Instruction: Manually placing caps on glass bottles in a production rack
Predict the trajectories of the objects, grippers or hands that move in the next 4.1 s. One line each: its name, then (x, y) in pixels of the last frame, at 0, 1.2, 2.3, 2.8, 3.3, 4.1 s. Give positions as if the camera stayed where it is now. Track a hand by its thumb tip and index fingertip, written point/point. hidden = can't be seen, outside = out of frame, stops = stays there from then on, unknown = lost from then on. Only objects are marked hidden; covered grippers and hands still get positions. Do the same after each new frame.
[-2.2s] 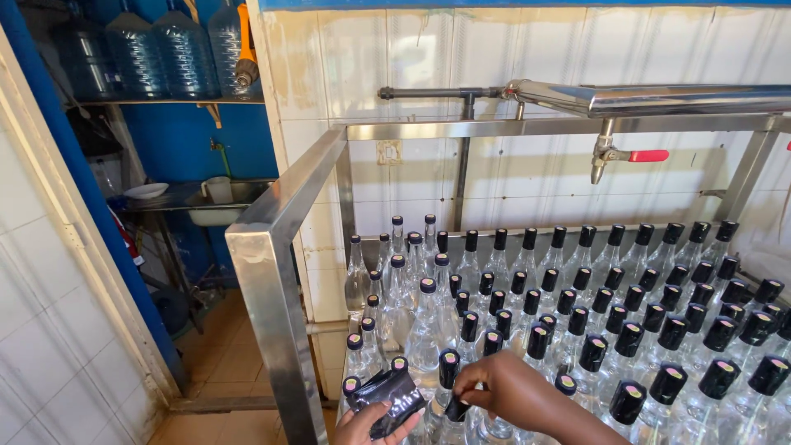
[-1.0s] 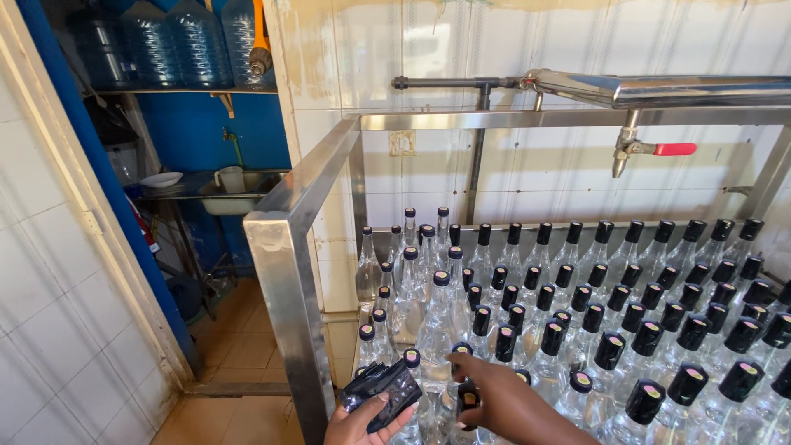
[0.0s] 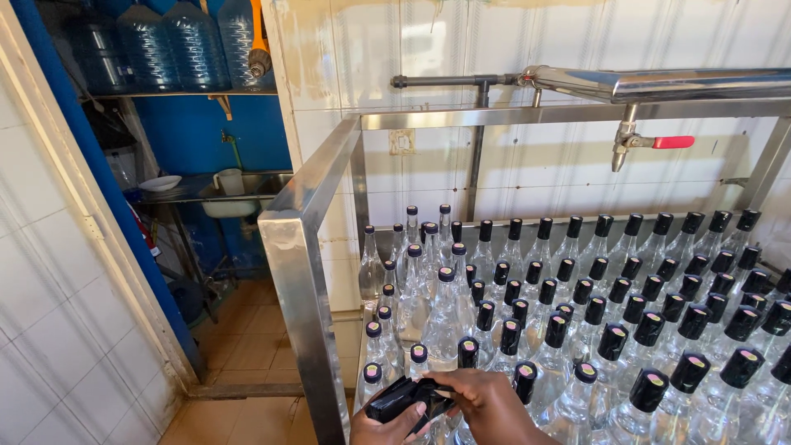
bunch of flat black shrink sleeves: (398, 403) (400, 404) (396, 411) (372, 402) (374, 410) (381, 415)
black shrink cap sleeve: (433, 396) (445, 396) (444, 403) (444, 349) (420, 345) hidden
left hand: (420, 401)/(411, 390) (430, 399)/(423, 401) (410, 411)/(408, 378) (383, 392)/(374, 386) (382, 399)/(385, 400) (393, 404)/(390, 405)
right hand: (451, 397)/(428, 373) (459, 400)/(440, 345) (458, 387)/(454, 401) (460, 346)/(480, 355) (424, 338)/(418, 337) (419, 379)/(422, 367)

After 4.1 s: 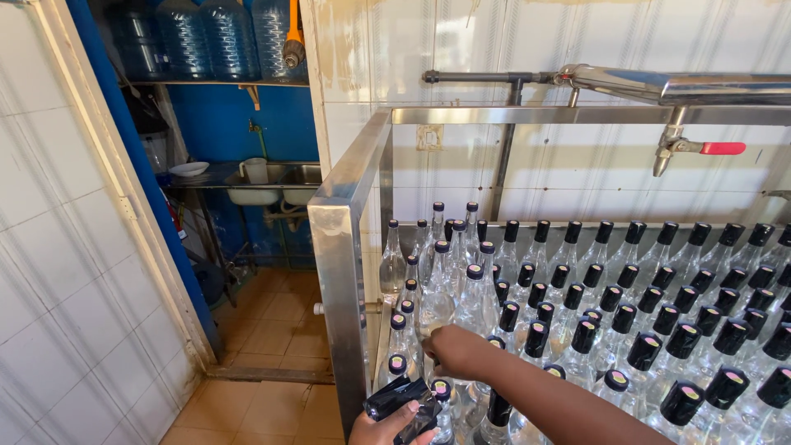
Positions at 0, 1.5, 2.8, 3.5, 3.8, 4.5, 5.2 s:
bunch of flat black shrink sleeves: (402, 407) (406, 408) (367, 420) (369, 416) (379, 408) (382, 412) (370, 407)
black shrink cap sleeve: hidden (473, 404) (435, 386) (431, 400) (440, 405) stops
black shrink cap sleeve: hidden hidden hidden hidden hidden (421, 410) (410, 397)
left hand: (415, 397)/(411, 397) (429, 402)/(421, 402) (381, 407)/(374, 403) (379, 402)/(377, 402) (391, 402)/(379, 396) (411, 408)/(403, 406) (394, 405)/(388, 400)
right hand: (439, 374)/(442, 363) (501, 398)/(473, 399) (436, 396)/(414, 387) (436, 415)/(418, 389) (425, 378)/(408, 371) (413, 390)/(438, 393) (427, 398)/(423, 409)

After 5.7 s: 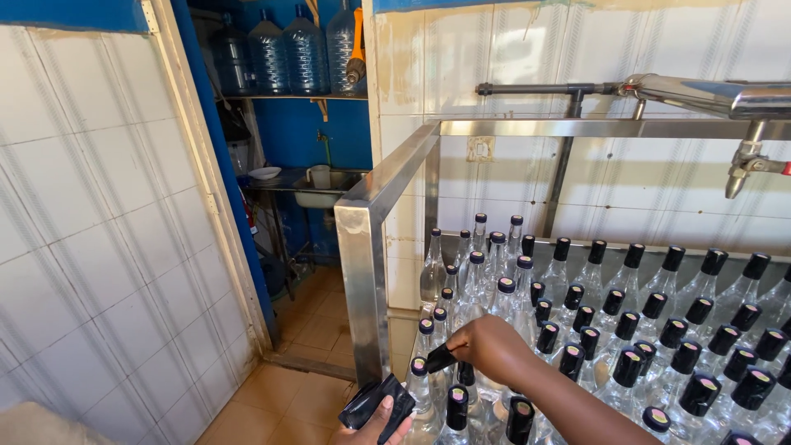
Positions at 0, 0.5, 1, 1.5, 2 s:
black shrink cap sleeve: (441, 357) (420, 357) (413, 377) (418, 364) (424, 365)
right hand: (454, 353)/(442, 348) (413, 333)/(412, 333) (413, 388)/(404, 357) (421, 383)/(416, 355) (425, 379)/(418, 365)

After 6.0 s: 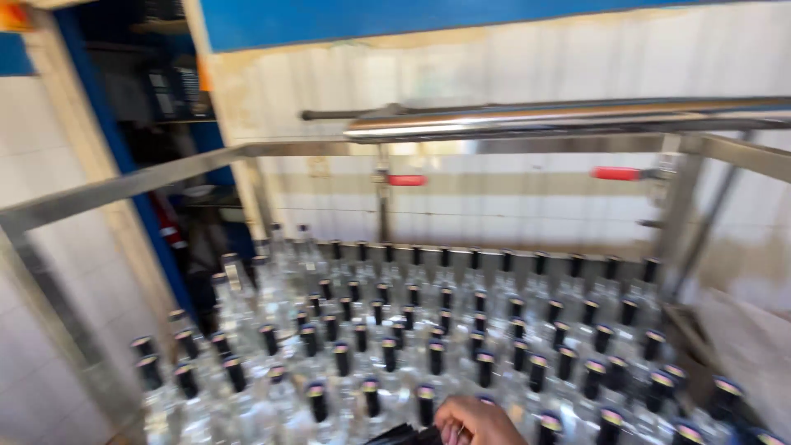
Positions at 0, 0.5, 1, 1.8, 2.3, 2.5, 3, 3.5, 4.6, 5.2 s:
bunch of flat black shrink sleeves: hidden hidden outside outside (112, 296) (159, 277) (241, 284) (239, 319) (263, 317) (264, 316)
black shrink cap sleeve: hidden hidden outside outside (104, 277) (137, 258) (170, 249) (150, 318) (177, 304) (165, 274)
right hand: (452, 436)/(440, 431) outside outside outside (103, 270)/(105, 269) (147, 257)/(149, 257) (212, 293)/(227, 291) (172, 403)/(182, 404) (205, 379)/(249, 356) (245, 329)/(235, 328)

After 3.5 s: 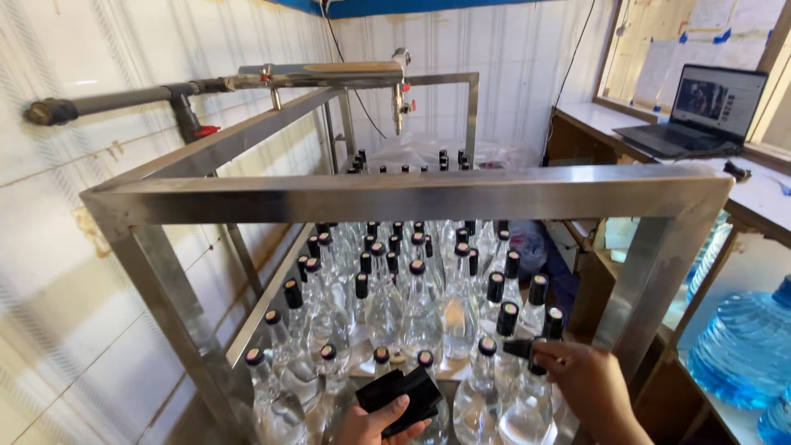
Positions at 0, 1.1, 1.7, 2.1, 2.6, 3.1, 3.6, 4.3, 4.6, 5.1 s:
bunch of flat black shrink sleeves: (399, 398) (388, 371) (386, 371) (371, 387) (366, 390) (358, 388) (352, 386) (358, 386) (364, 388) (393, 404)
black shrink cap sleeve: (518, 349) (478, 344) (461, 345) stops
black shrink cap sleeve: hidden hidden (413, 368) (396, 382) (425, 382) (443, 354) (442, 351) (426, 360) (426, 363) (409, 377)
left hand: (404, 392)/(408, 392) (390, 368)/(393, 358) (401, 373)/(399, 361) (383, 393)/(382, 385) (374, 390)/(371, 381) (366, 387)/(363, 378) (359, 386)/(358, 376) (365, 385)/(364, 379) (373, 388)/(366, 376) (400, 407)/(408, 390)
right hand: (539, 359)/(535, 347) (495, 372)/(471, 314) (417, 376)/(426, 375) (395, 387)/(408, 371) (447, 381)/(432, 371) (451, 351)/(445, 344) (438, 359)/(441, 339) (432, 368)/(438, 364) (432, 365)/(438, 361) (418, 367)/(411, 357)

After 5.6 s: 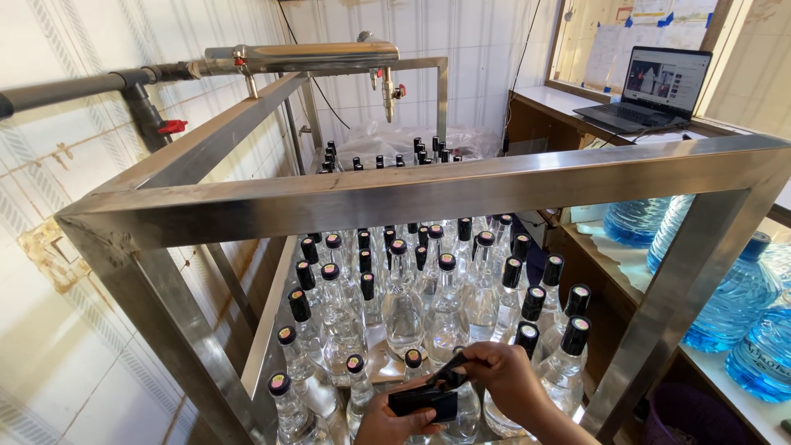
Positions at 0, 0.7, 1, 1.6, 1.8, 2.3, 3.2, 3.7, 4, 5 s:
bunch of flat black shrink sleeves: (423, 402) (414, 403) (406, 399) (406, 403) (406, 406) (404, 407) (393, 393) (392, 399) (383, 400) (365, 399)
black shrink cap sleeve: (447, 371) (443, 371) (461, 356) (466, 349) (458, 350) (458, 350) (463, 361) stops
black shrink cap sleeve: hidden hidden hidden hidden hidden hidden hidden (417, 389) (411, 395) (430, 351)
left hand: (435, 412)/(430, 381) (430, 406)/(432, 376) (419, 407)/(420, 379) (418, 408)/(412, 374) (417, 411)/(412, 377) (416, 412)/(413, 378) (401, 391)/(397, 385) (404, 396)/(400, 383) (400, 398)/(400, 388) (370, 394)/(366, 388)
right hand: (460, 369)/(457, 370) (453, 379)/(459, 370) (493, 376)/(478, 354) (482, 342)/(475, 337) (465, 345)/(462, 344) (453, 352)/(459, 345) (451, 388)/(486, 357) (421, 388)/(420, 384) (415, 393)/(430, 382) (447, 347)/(434, 336)

